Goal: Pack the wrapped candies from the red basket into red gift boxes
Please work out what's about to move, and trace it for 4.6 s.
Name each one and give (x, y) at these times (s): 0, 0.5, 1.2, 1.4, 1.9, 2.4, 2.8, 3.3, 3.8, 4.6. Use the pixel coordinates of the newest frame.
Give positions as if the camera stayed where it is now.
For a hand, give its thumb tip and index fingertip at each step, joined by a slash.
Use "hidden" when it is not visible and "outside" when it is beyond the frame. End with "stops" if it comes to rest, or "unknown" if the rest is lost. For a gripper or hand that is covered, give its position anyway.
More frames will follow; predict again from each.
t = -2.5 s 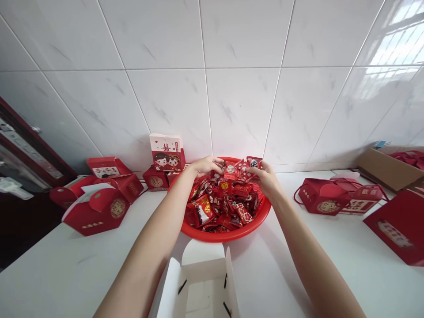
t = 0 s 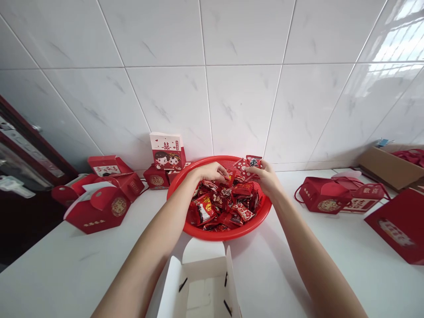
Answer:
orange-red wrapped candy: (229, 178) (228, 178) (227, 178) (227, 178) (230, 173) (236, 167) stops
left hand: (225, 184)/(228, 181) (220, 199)/(222, 193) (232, 179)/(231, 174) (234, 174)/(232, 170) (240, 163)/(238, 162) (240, 164)/(238, 163) (239, 166)/(235, 159) (239, 169)/(239, 160) (244, 163)/(241, 165) (239, 150)/(237, 160)

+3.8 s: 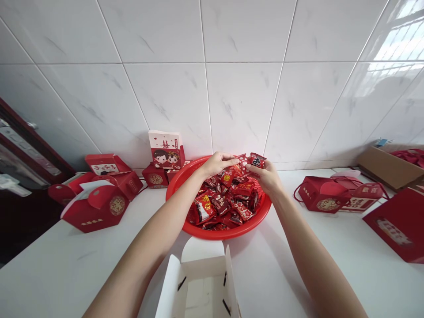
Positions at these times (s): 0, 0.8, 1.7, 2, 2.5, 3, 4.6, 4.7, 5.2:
bunch of red wrapped candies: (253, 163) (255, 161) (258, 163) (264, 163) (256, 164) (256, 167) (250, 164) stops
orange-red wrapped candy: (237, 163) (236, 164) (241, 160) (254, 153) (243, 161) stops
left hand: (243, 161)/(241, 164) (238, 149)/(236, 159) (239, 169)/(242, 159) (238, 168)/(237, 159) (238, 162)/(236, 159) (240, 159)/(237, 155) (231, 191)/(230, 185) (228, 188)/(230, 185) (226, 190)/(226, 193)
right hand: (244, 164)/(248, 160) (244, 164)/(249, 160) (244, 165)/(247, 161) (254, 156)/(256, 157) (244, 164)/(247, 164) (249, 165)/(255, 163) (244, 163)/(248, 163) stops

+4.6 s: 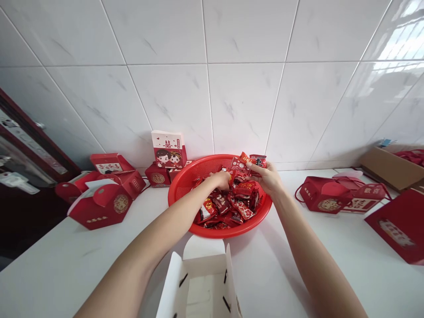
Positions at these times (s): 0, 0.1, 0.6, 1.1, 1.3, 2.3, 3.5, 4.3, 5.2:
left hand: (232, 190)/(231, 184) (229, 188)/(231, 184) (227, 190)/(227, 192) (228, 204)/(226, 200) (229, 190)/(226, 190) (226, 178)/(226, 176) (236, 207)/(238, 198) (219, 167)/(224, 165) (232, 207)/(228, 200)

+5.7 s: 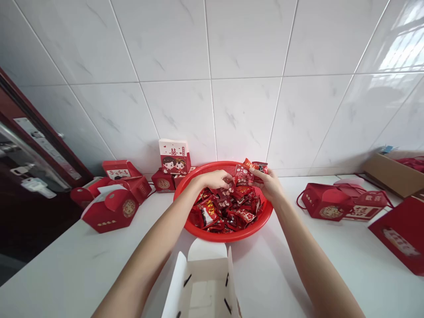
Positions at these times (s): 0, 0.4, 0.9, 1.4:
bunch of red wrapped candies: (252, 171) (248, 173) (245, 175) (242, 176)
orange-red wrapped candy: (248, 164) (246, 166) (242, 170) (238, 169)
dark red wrapped candy: (226, 190) (221, 193) (221, 194) (213, 183)
left hand: (228, 189)/(234, 186) (222, 188)/(225, 181) (220, 192)/(220, 180) (214, 178)/(213, 173)
right hand: (247, 168)/(251, 168) (244, 169)/(247, 169) (240, 174)/(242, 172) (237, 175)/(239, 173)

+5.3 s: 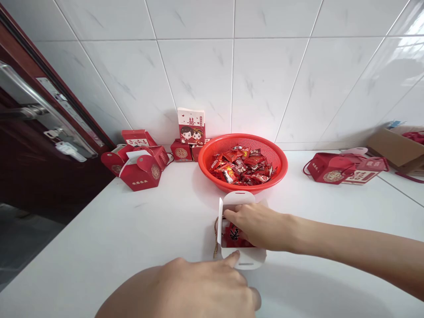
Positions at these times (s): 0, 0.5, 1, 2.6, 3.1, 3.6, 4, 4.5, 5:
red gift box with white interior: (238, 233) (240, 233) (236, 221) (241, 249) (240, 248) (241, 244) (240, 240) (250, 234) (253, 237)
bunch of red wrapped candies: (235, 235) (233, 233) (230, 216) (238, 256) (235, 253) (237, 250) (238, 245) (251, 238) (251, 238)
right hand: (246, 230)/(234, 227) (244, 237)/(243, 240) (243, 223)/(235, 229) (251, 262)/(236, 266) (253, 262)/(255, 275) (243, 252)/(243, 250) (248, 250)/(253, 268) (286, 228)/(288, 237) (270, 225)/(290, 242)

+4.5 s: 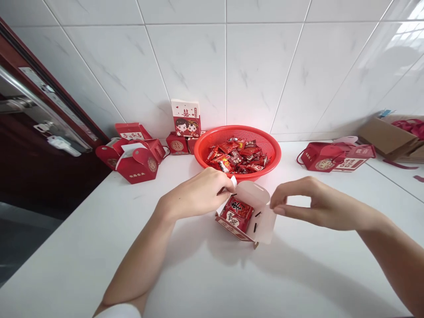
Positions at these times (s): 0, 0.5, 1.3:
left hand: (226, 192)/(225, 205) (232, 200)/(237, 200) (241, 217)/(234, 209)
right hand: (274, 208)/(276, 217) (261, 207)/(280, 222) (263, 214)/(252, 204)

